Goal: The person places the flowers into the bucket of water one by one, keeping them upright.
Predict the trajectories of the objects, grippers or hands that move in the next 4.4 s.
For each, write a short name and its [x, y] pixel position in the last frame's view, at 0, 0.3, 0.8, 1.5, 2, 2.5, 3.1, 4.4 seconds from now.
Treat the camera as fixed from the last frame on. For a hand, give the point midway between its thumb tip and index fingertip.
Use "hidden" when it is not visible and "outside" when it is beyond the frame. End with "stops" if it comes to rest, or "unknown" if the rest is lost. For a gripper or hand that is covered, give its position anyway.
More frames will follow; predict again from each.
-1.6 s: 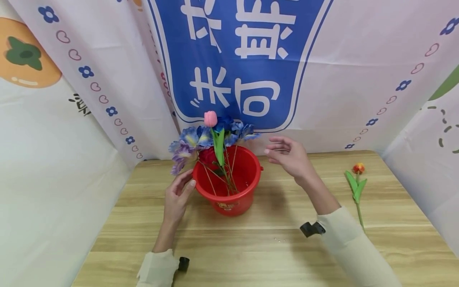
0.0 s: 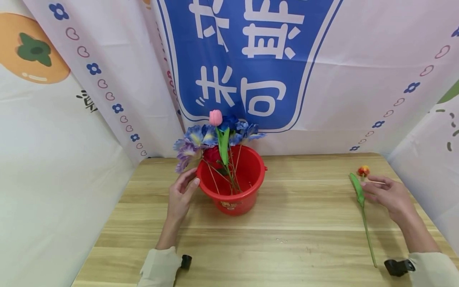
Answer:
orange-yellow tulip: [361, 201] [361, 201] [357, 196] [353, 190] [346, 180] [336, 170] [323, 154] [276, 111]
right hand: [356, 181] [359, 187] [352, 193] [347, 187] [339, 175] [327, 167] [317, 151] [272, 105]

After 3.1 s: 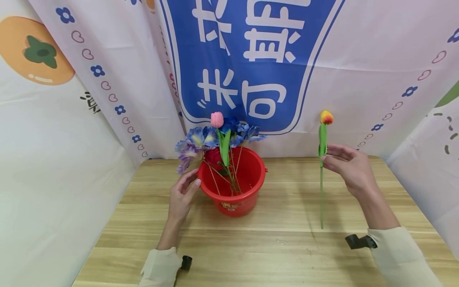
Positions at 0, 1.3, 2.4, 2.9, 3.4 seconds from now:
orange-yellow tulip: [323, 155] [276, 113] [242, 137] [238, 151] [238, 155]
right hand: [316, 153] [273, 107] [237, 136] [233, 149] [249, 148]

